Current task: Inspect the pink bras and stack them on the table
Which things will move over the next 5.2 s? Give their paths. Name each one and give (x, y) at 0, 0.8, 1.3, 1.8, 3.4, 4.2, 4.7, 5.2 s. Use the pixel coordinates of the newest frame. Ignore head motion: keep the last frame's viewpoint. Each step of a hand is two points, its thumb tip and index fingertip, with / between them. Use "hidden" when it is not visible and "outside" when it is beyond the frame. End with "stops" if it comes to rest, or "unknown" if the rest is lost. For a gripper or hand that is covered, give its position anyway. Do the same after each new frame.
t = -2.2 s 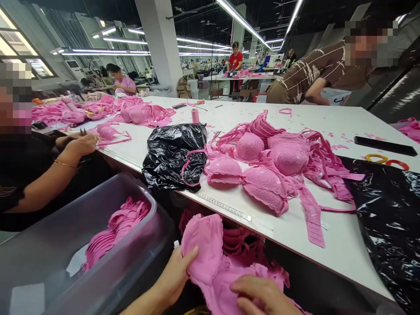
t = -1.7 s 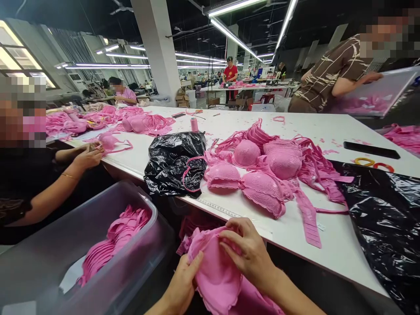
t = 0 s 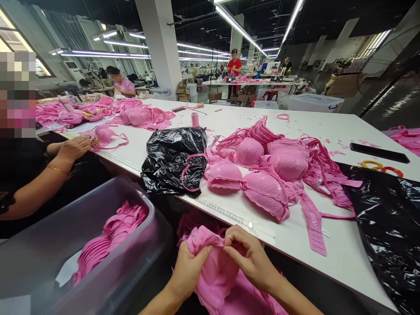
pink lace bra: (218, 276) (219, 249) (217, 248) (215, 247) (211, 255) (206, 251) (209, 255) (204, 248)
left hand: (216, 246)/(217, 240) (214, 227)/(214, 223) unknown
right hand: (225, 244)/(228, 252) (226, 244)/(238, 251) unknown

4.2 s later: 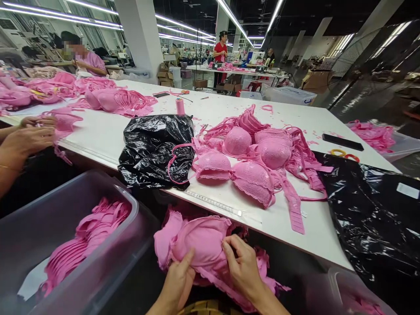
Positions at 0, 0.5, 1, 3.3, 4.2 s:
pink lace bra: (197, 245) (200, 248) (195, 242) (204, 278) (207, 280)
left hand: (197, 246)/(203, 240) (197, 245)/(202, 235) (197, 245)/(196, 235) (186, 258)/(185, 259) (206, 249)/(200, 250)

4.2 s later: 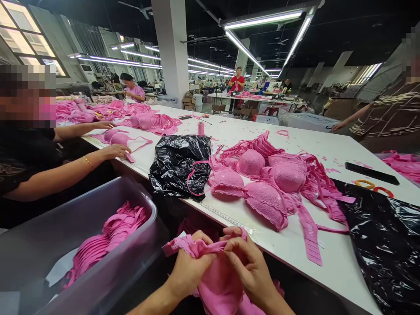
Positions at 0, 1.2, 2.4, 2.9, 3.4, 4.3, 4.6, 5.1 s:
pink lace bra: (218, 280) (199, 272) (204, 258) (247, 208) (251, 179) (256, 182) stops
pink lace bra: hidden hidden hidden (219, 260) (219, 260) (231, 283) (228, 271) (228, 281)
right hand: (228, 250)/(225, 253) (239, 291)/(236, 294) outside/(227, 282) (304, 202)/(289, 202) (296, 195)/(293, 191) (228, 277)/(225, 271) (236, 259)/(234, 265) (236, 262)/(231, 268)

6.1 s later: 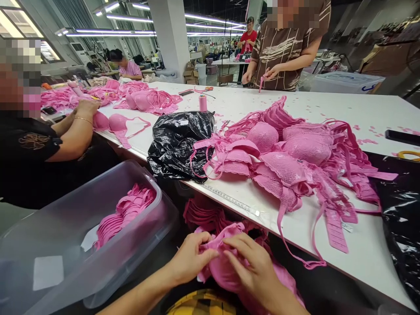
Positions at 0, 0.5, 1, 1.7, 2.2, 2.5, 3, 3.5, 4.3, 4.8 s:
pink lace bra: (230, 262) (229, 267) (231, 272) (233, 269) (235, 262) (239, 267) (240, 266) (237, 263) (235, 269) (227, 248)
left hand: (218, 251)/(214, 256) (215, 258)/(219, 261) (217, 251)/(218, 258) (217, 248)/(215, 253) (217, 248)/(206, 248) (223, 256)/(224, 253) (225, 262)/(230, 245) (223, 260)/(224, 238) (224, 260)/(229, 245) (202, 235)/(206, 224)
right hand: (231, 251)/(223, 247) (225, 249)/(223, 258) (223, 248)/(220, 255) (232, 243)/(228, 246) (241, 243)/(238, 235) (238, 247)/(231, 246) (242, 275)/(232, 269) (237, 261)/(240, 272) (234, 251)/(236, 260) (264, 281)/(258, 244)

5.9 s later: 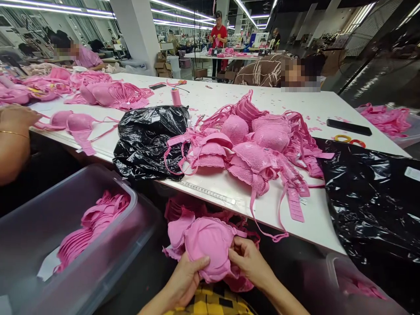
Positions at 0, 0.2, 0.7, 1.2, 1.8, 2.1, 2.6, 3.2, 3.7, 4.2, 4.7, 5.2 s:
pink lace bra: (203, 243) (203, 247) (199, 243) (196, 242) (194, 241) (199, 242) (197, 241) (200, 237) (203, 243) (200, 245) (207, 241) (207, 245)
left hand: (212, 257)/(209, 237) (212, 261)/(209, 239) (205, 254)/(199, 235) (200, 252)/(190, 235) (199, 251)/(191, 238) (198, 247)/(197, 236) (208, 262)/(208, 243) (208, 259)/(211, 236) (197, 242)/(203, 232) (189, 232)/(210, 233) (195, 238)/(201, 248) (194, 239)/(202, 254)
right hand: (222, 250)/(232, 256) (220, 255)/(229, 259) (219, 247)/(226, 258) (219, 245)/(221, 254) (220, 243)/(220, 250) (220, 242)/(221, 250) (213, 247)/(219, 255) (215, 247)/(219, 251) (209, 254)/(206, 252) unknown

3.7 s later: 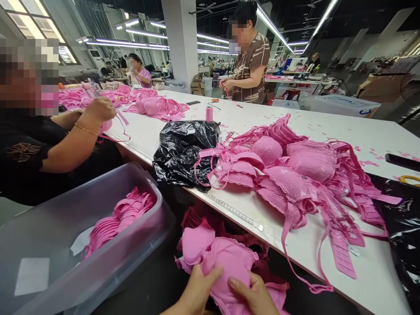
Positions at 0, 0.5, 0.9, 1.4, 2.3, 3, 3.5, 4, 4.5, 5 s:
pink lace bra: (223, 262) (223, 263) (228, 261) (227, 266) (229, 272) (230, 267) (231, 266) (233, 260) (235, 255) (218, 258)
left hand: (220, 259)/(224, 249) (213, 246)/(234, 253) (218, 254)/(222, 266) (217, 255)/(222, 273) (220, 258)/(223, 250) (222, 265)/(223, 265) (226, 257)/(227, 264) (228, 250)/(229, 257) (217, 243)/(212, 250) (203, 243)/(206, 235)

